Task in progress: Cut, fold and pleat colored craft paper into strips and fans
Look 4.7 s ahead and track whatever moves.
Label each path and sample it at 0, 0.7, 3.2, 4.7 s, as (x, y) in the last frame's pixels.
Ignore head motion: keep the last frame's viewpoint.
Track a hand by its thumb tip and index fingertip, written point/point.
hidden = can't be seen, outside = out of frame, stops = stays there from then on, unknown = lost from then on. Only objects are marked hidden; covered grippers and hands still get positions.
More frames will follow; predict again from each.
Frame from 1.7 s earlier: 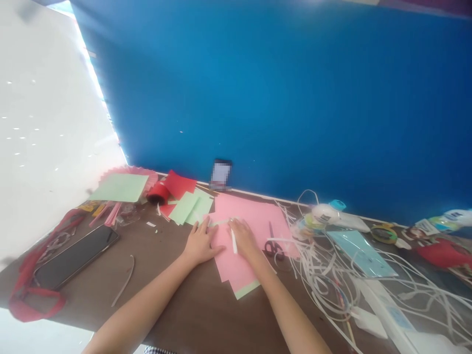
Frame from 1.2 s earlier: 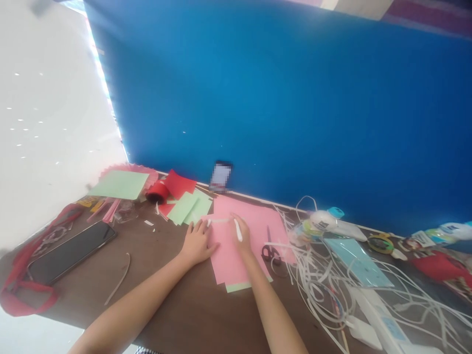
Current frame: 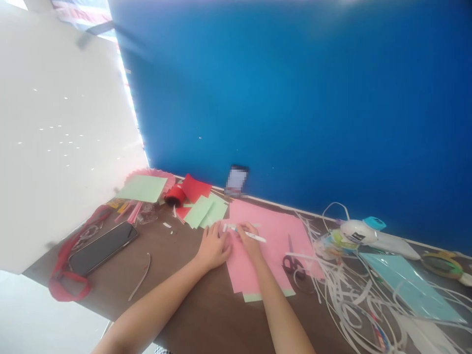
white marker with blue tip: (254, 236) (253, 233) (248, 234) (310, 279)
white marker with pink tip: hidden hidden (186, 207) (271, 249)
left hand: (230, 245)/(230, 232) (139, 211)/(136, 197) (169, 220)/(166, 213) (239, 257)/(245, 251)
right hand: (237, 224)/(238, 229) (240, 223)/(239, 228) (244, 226)/(243, 219) (262, 233)/(255, 228)

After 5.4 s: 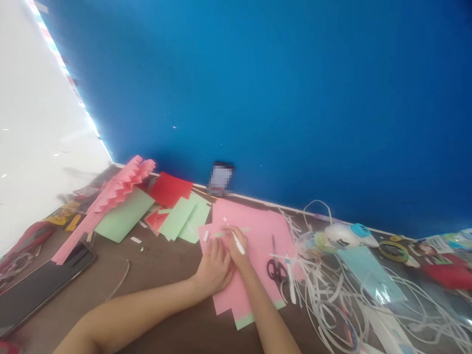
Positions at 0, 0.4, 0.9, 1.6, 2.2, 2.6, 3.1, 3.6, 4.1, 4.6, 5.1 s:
white marker with pink tip: (237, 242) (233, 251) (234, 250) (246, 246) (246, 245) (243, 245) (242, 245) (232, 238) (231, 228) (258, 207) (258, 211)
thin curved white paper strip: (122, 278) (122, 278) (122, 278) (122, 278) (122, 278) (122, 278) (122, 278) (122, 278) (122, 278) (122, 278) (113, 308)
left hand: (231, 267)/(230, 247) (231, 271)/(228, 244) (230, 271)/(227, 248) (232, 275)/(228, 258) (230, 274)/(228, 258) (230, 274)/(228, 257) (229, 275)/(228, 257) (228, 277)/(229, 258) (229, 276)/(228, 258) (233, 285)/(231, 261) (232, 281)/(230, 261)
right hand: (229, 231)/(224, 229) (222, 241)/(216, 239) (220, 241)/(219, 244) (220, 232)/(224, 240) (221, 232)/(229, 243) (219, 234)/(228, 244) (219, 231)/(225, 242) (225, 231)/(221, 223) (230, 229)/(225, 223) (233, 229)/(237, 217) (111, 309)/(112, 309)

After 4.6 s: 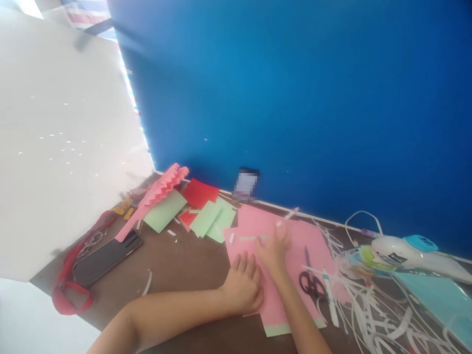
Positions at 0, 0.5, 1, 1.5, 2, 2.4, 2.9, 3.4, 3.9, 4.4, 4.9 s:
white marker with blue tip: (330, 300) (330, 300) (331, 300) (331, 300) (317, 245) (270, 240) (262, 242) (265, 243) (274, 243) (272, 242) (281, 245)
thin curved white paper strip: (147, 282) (140, 299) hidden hidden hidden hidden hidden hidden hidden hidden hidden
right hand: (260, 233)/(264, 222) (152, 286)/(153, 287) (299, 238)/(315, 216) (323, 292)/(328, 284) (327, 254)/(330, 241) (261, 227)/(256, 232) (247, 236)/(255, 246) (251, 237)/(258, 247) (257, 235)/(266, 245) (258, 235)/(266, 246) (264, 235)/(272, 247)

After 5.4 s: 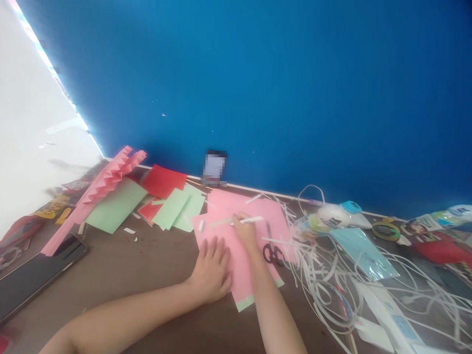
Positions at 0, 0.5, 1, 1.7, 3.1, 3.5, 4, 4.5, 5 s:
white marker with blue tip: (248, 220) (253, 222) (254, 221) (258, 220) (262, 221) (262, 222) (272, 229) (264, 262) (255, 265)
pink sheet with green edge strips: (240, 258) (240, 258) (240, 258) (240, 258) (240, 258) (240, 258) (241, 256) (238, 237) (240, 234)
left hand: (230, 273)/(230, 250) (231, 273)/(230, 250) (231, 273)/(230, 250) (230, 273)/(230, 250) (231, 274)/(230, 250) (231, 273)/(231, 251) (233, 278)/(231, 248) (233, 283)/(233, 261) (235, 293)/(232, 269)
right hand: (234, 216)/(242, 225) (237, 217)/(244, 226) (240, 216)/(247, 224) (247, 216)/(252, 225) (253, 213)/(256, 224) (251, 214)/(254, 225) (265, 213)/(260, 221) (244, 246)/(246, 247) (237, 251)/(246, 266)

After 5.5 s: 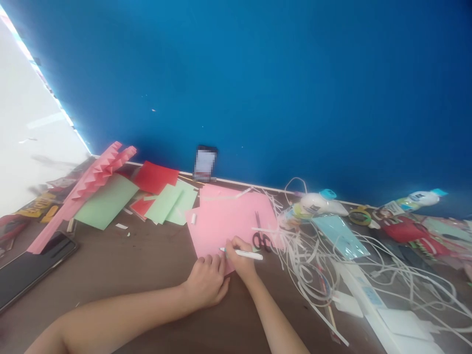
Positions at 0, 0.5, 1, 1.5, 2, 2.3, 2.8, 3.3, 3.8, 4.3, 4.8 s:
white marker with blue tip: (243, 253) (244, 250) (248, 250) (251, 251) (256, 250) (257, 248) (255, 250) (259, 247) (262, 247) (262, 251) (260, 253)
right hand: (229, 240)/(237, 253) (232, 238)/(239, 251) (237, 238)/(243, 251) (235, 237)/(243, 250) (241, 239)/(248, 252) (244, 236)/(250, 250) (241, 238)/(248, 251) (246, 238)/(252, 251) (250, 236)/(256, 250) (248, 237)/(253, 251) (248, 240)/(254, 253)

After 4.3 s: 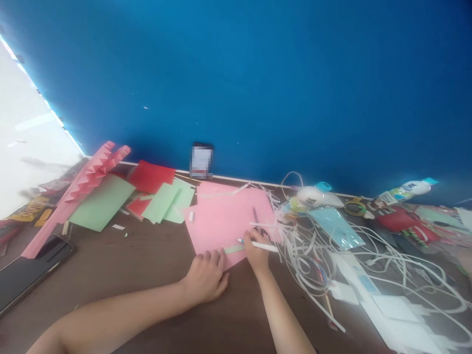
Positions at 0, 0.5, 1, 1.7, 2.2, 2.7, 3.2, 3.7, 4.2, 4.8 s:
white marker with blue tip: (260, 245) (258, 247) (261, 242) (262, 245) (265, 241) (278, 243) (287, 245) (270, 244) stops
left hand: (224, 273)/(224, 250) (224, 272)/(223, 250) (224, 273)/(224, 250) (224, 273)/(223, 250) (224, 273)/(224, 250) (224, 272)/(224, 250) (216, 257)/(213, 259) (258, 275)/(253, 263) stops
right hand: (246, 232)/(251, 246) (246, 235)/(252, 248) (251, 232)/(255, 244) (251, 234)/(257, 246) (254, 232)/(257, 243) (277, 229)/(264, 233) (287, 232)/(268, 234) (253, 232)/(257, 244) (253, 230)/(258, 243) (255, 228)/(258, 242)

